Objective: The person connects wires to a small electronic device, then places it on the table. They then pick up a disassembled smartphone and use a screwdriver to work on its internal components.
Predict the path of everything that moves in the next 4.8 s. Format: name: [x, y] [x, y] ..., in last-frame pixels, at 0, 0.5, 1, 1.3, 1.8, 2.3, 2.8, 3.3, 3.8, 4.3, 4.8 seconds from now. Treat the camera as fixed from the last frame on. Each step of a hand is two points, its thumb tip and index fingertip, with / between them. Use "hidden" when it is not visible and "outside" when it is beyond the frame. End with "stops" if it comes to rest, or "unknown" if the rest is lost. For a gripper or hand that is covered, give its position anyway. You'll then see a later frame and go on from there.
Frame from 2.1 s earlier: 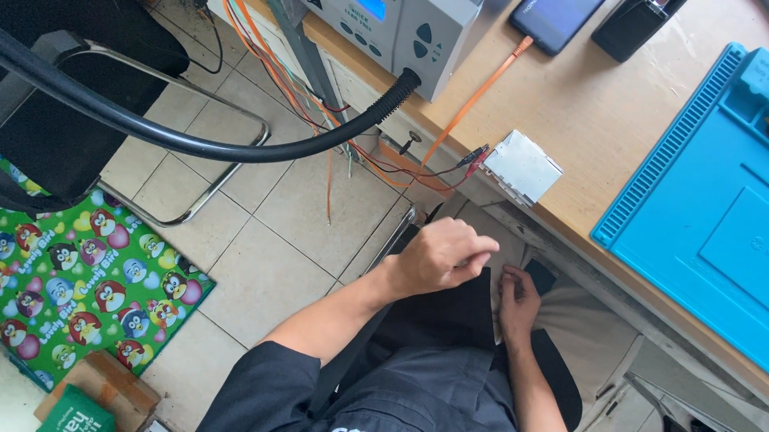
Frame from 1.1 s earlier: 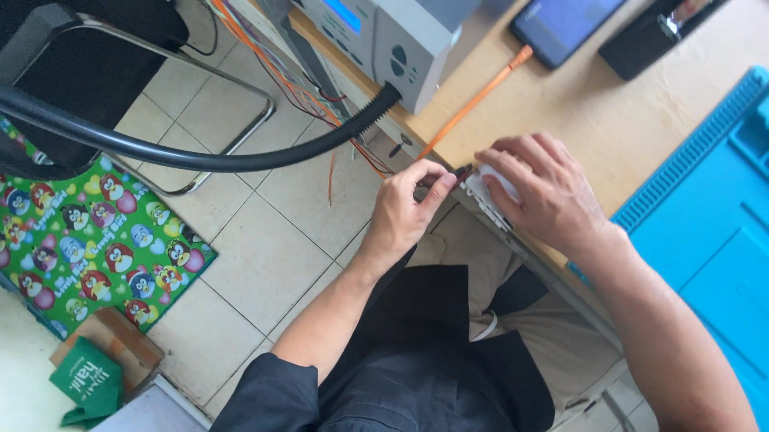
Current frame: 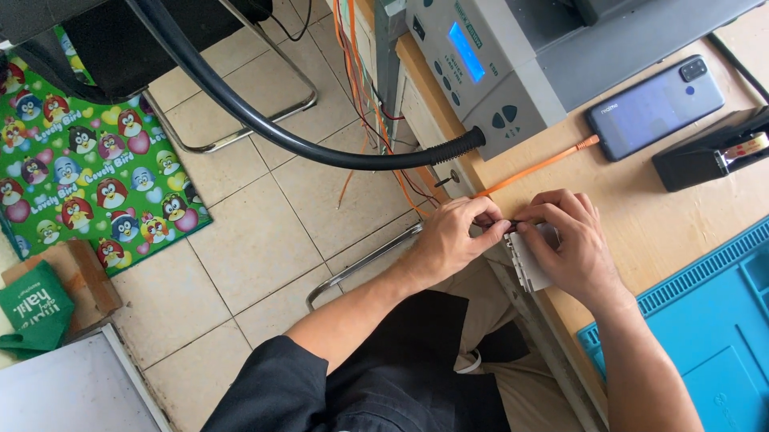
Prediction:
flat silver battery pack: [535, 257] [558, 243] [558, 240] [557, 241] [556, 241] [556, 241] [557, 240] [558, 242] stops
red and black alligator clip leads: [505, 226] [526, 213] [527, 210] [526, 212] [526, 212] [528, 212] [528, 211] [529, 212] [529, 213] [527, 218] [526, 219]
left hand: [508, 223]/[501, 224] [497, 254]/[502, 236] [504, 377]/[525, 368] [497, 360]/[515, 347] [490, 360]/[508, 346] [483, 362]/[497, 344] [480, 365]/[493, 346] stops
right hand: [519, 225]/[521, 219] [547, 208]/[546, 207] [547, 207]/[545, 204] [549, 209]/[545, 206] [549, 207]/[546, 205] [570, 202]/[566, 194] [550, 209]/[547, 203] [551, 206]/[547, 207] [550, 207]/[550, 208] [546, 214]/[546, 213] [540, 220]/[544, 203]

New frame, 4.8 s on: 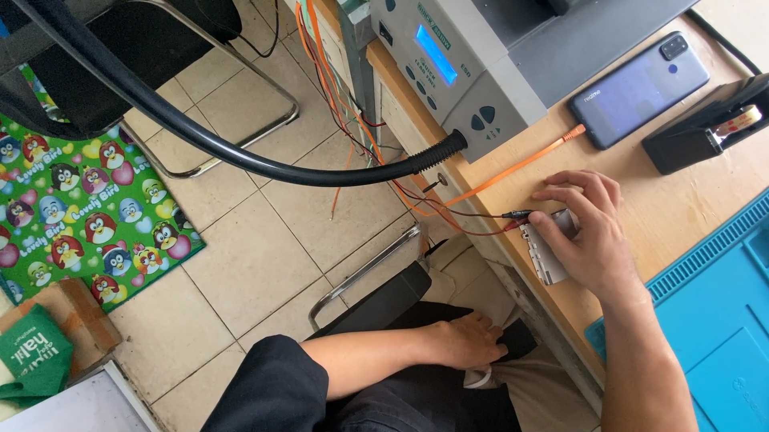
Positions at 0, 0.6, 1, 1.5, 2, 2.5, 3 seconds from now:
flat silver battery pack: [550, 247] [543, 244] [532, 245] stops
red and black alligator clip leads: [517, 220] [506, 237] [497, 237] [494, 235] stops
left hand: [488, 372]/[498, 351] [535, 385]/[544, 379] [482, 228]/[478, 217] [496, 239]/[487, 234] [504, 245]/[495, 246] [494, 235]/[482, 218] [461, 236]/[453, 214]
right hand: [532, 220]/[533, 201] [524, 255]/[526, 224] [518, 251]/[524, 227] [516, 249]/[515, 236] [513, 252]/[515, 231] [517, 251]/[524, 220] [524, 248]/[534, 218]

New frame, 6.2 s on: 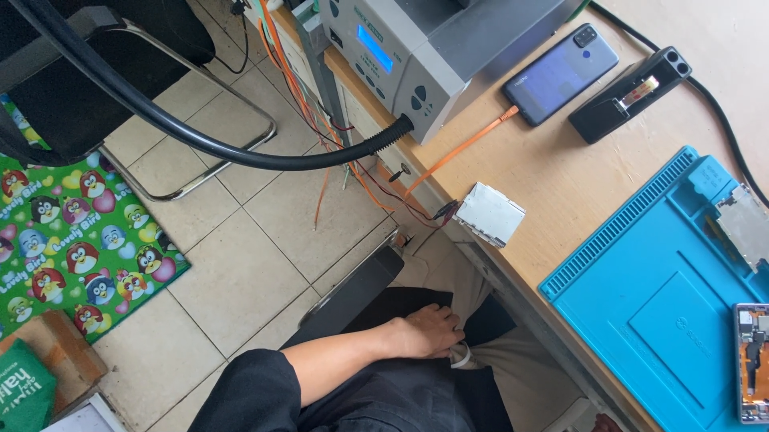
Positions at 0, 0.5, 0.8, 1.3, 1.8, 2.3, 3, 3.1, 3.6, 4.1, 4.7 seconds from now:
disassembled smartphone: [755, 358] [755, 358] [755, 358] [755, 358] [755, 358] [755, 358] [696, 354] [695, 356] [692, 357] [683, 359] [683, 353]
left hand: [448, 353]/[458, 336] [448, 353]/[457, 335] [449, 352]/[456, 335] [472, 342]/[469, 335] [520, 353]/[524, 347] outside [738, 337]/[759, 326] [717, 351]/[756, 339] [703, 371]/[744, 357] [688, 375]/[741, 364] [683, 378]/[739, 365]

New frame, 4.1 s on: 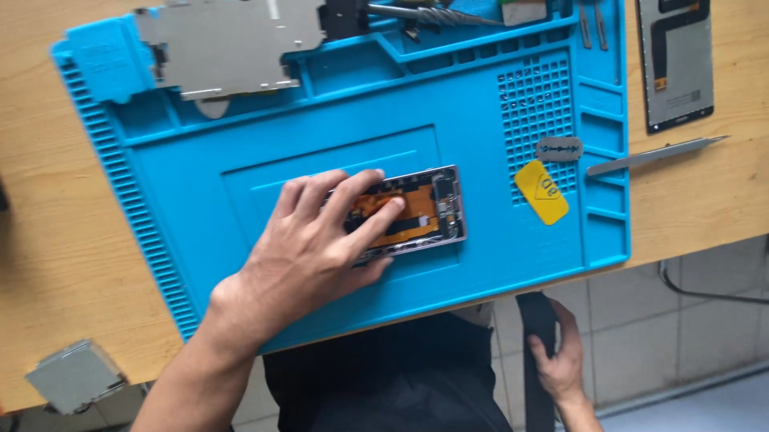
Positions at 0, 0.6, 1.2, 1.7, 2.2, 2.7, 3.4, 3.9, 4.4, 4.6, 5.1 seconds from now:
disassembled smartphone: [390, 216] [386, 213] [382, 228] [362, 214] [338, 205] [348, 208] [343, 223] [317, 223] [319, 221] [323, 227] [293, 255]
metal tweezers: [655, 155] [655, 155] [655, 155] [655, 155] [653, 151] [594, 228] [514, 333] [472, 320] [508, 302] [518, 297] [443, 337]
left hand: [387, 252]/[397, 200] [387, 259]/[392, 209] [370, 272]/[397, 216] [358, 268]/[390, 196] [373, 302]/[422, 237] [355, 157]/[314, 120] [384, 199]/[338, 145] [382, 257]/[359, 199] [401, 292]/[381, 217] [383, 301]/[380, 254] [331, 351]/[247, 288]
right hand: [536, 335]/[552, 303] [606, 220]/[582, 196] [675, 268]/[693, 253] [665, 180]/[680, 146] [659, 163]/[661, 132] unknown

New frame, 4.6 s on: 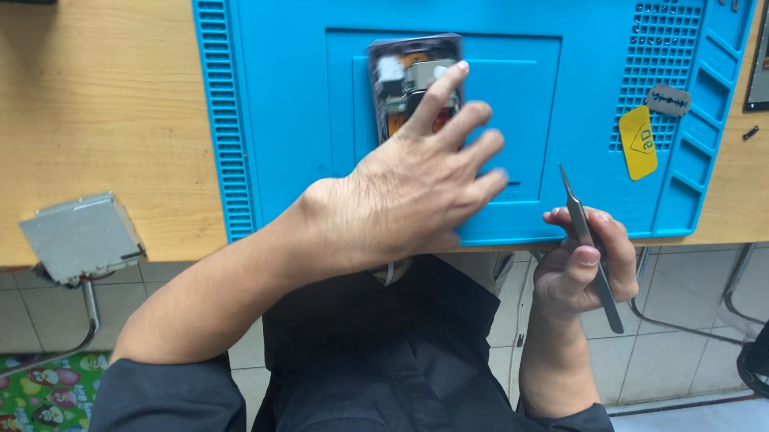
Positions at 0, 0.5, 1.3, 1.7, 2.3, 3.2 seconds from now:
metal tweezers: [591, 252] [510, 277] [491, 281] [494, 278] [488, 276] [500, 262]
left hand: [462, 225]/[481, 170] [413, 259]/[350, 161] [411, 228]/[370, 151] [409, 230]/[372, 164] [411, 233]/[368, 175] [402, 232]/[372, 169]
right hand: [589, 251]/[594, 217] [488, 277]/[490, 253] [445, 276]/[437, 260] [446, 271]/[436, 254] [450, 274]/[442, 257] [457, 265]/[445, 244]

